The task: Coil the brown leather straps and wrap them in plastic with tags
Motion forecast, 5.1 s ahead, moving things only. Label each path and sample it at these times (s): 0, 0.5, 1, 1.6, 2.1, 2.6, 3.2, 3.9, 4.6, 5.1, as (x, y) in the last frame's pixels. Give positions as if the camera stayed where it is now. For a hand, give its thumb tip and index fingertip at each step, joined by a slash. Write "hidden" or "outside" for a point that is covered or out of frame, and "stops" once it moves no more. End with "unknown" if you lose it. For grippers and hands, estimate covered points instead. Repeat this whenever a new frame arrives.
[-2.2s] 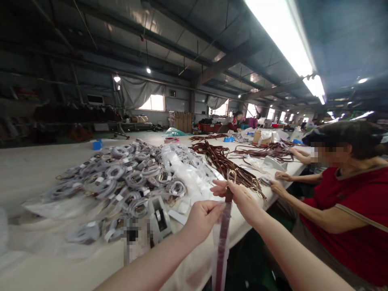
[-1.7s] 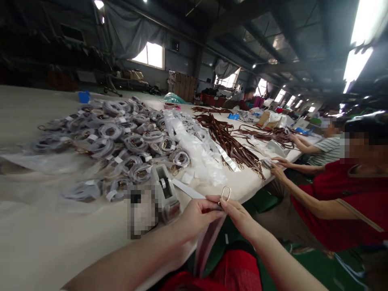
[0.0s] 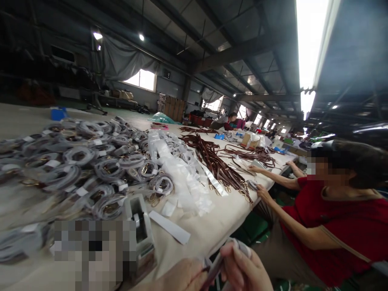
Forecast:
brown leather strap in clear plastic sleeve: (221, 260) (204, 270) (215, 264) (188, 285) (213, 268) (192, 259) (193, 255) (203, 280) (184, 240) (195, 243)
left hand: (210, 267)/(209, 288) (202, 252)/outside (203, 273)/(199, 283) (188, 231)/(200, 246) (210, 282)/outside (181, 223)/(193, 260) (196, 270)/(197, 258) (204, 253)/outside (176, 211)/(193, 224) (199, 276)/(196, 265)

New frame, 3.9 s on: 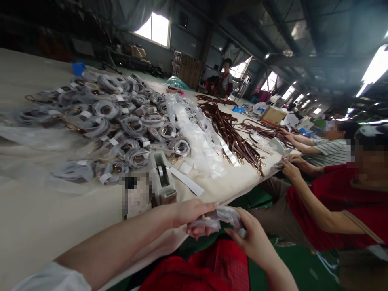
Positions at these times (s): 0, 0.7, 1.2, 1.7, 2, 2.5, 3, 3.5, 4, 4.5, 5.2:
brown leather strap in clear plastic sleeve: (215, 219) (202, 190) (210, 194) (212, 209) (204, 243) (213, 225) (201, 225) (197, 255) (192, 257) (192, 257) (197, 219)
white paper tag strip: (187, 181) (187, 181) (187, 181) (187, 181) (187, 181) (187, 181) (187, 181) (177, 174) (165, 170) (169, 173) (210, 160)
left hand: (219, 202)/(209, 234) (196, 166)/(211, 179) (212, 216)/(209, 209) (222, 228)/(207, 222) (221, 221)/(211, 250) (221, 214)/(220, 210) (206, 211)/(210, 209) (202, 255)/(202, 249) (203, 249)/(204, 246) (203, 250)/(204, 245) (200, 207)/(204, 203)
right hand: (228, 228)/(226, 208) (195, 232)/(184, 241) (220, 217)/(210, 225) (247, 232)/(235, 215) (213, 240)/(209, 227) (217, 217)/(215, 219) (205, 223)/(202, 217) (192, 189)/(189, 185) (189, 183)/(188, 185) (189, 183)/(188, 187) (224, 177)/(224, 174)

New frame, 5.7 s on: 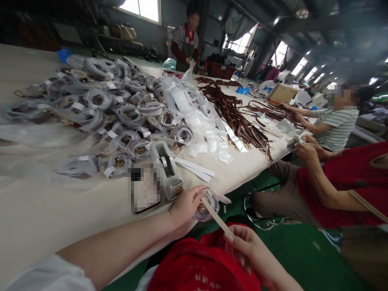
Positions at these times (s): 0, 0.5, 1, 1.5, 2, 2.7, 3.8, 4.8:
brown leather strap in clear plastic sleeve: (207, 205) (207, 205) (209, 203) (211, 203) (213, 201) (209, 204) (214, 224) (215, 236)
white paper tag strip: (217, 217) (219, 221) (215, 217) (211, 213) (212, 208) (211, 210) (219, 213) (214, 223)
left hand: (204, 192)/(208, 188) (205, 194)/(209, 188) (206, 201)/(214, 191) (208, 202)/(214, 191) (210, 205)/(216, 193) (206, 192)/(211, 189) (216, 225)/(213, 219) (213, 238)/(212, 238)
right hand: (225, 233)/(230, 246) (226, 235)/(226, 246) (212, 222)/(209, 222) (206, 213)/(204, 213) (211, 207)/(210, 219) (213, 231)/(210, 204) (216, 213)/(218, 216) (211, 231)/(215, 232)

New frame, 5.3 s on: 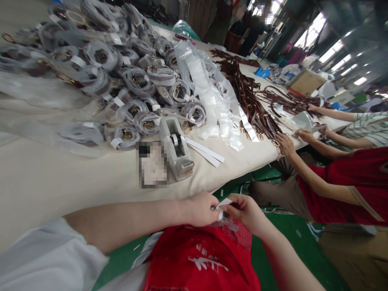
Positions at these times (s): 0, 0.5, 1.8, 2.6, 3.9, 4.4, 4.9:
brown leather strap in clear plastic sleeve: (222, 217) (210, 206) (214, 196) hidden hidden hidden (224, 198)
white paper tag strip: (223, 204) (217, 199) (219, 189) hidden hidden hidden (222, 184)
left hand: (220, 214)/(215, 220) (216, 201)/(226, 199) (221, 183)/(221, 178) unknown
right hand: (221, 209)/(226, 214) (225, 203)/(216, 200) (218, 194)/(218, 188) (188, 166)/(188, 174) unknown

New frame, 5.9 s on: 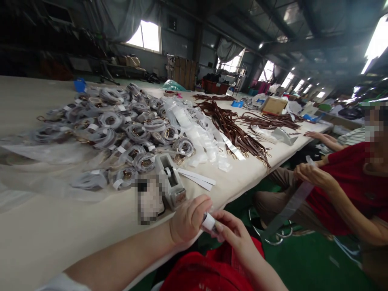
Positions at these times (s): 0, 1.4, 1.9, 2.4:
right hand: (216, 224)/(210, 219) (204, 166)/(204, 169) (200, 159)/(197, 157) (214, 159)/(209, 158)

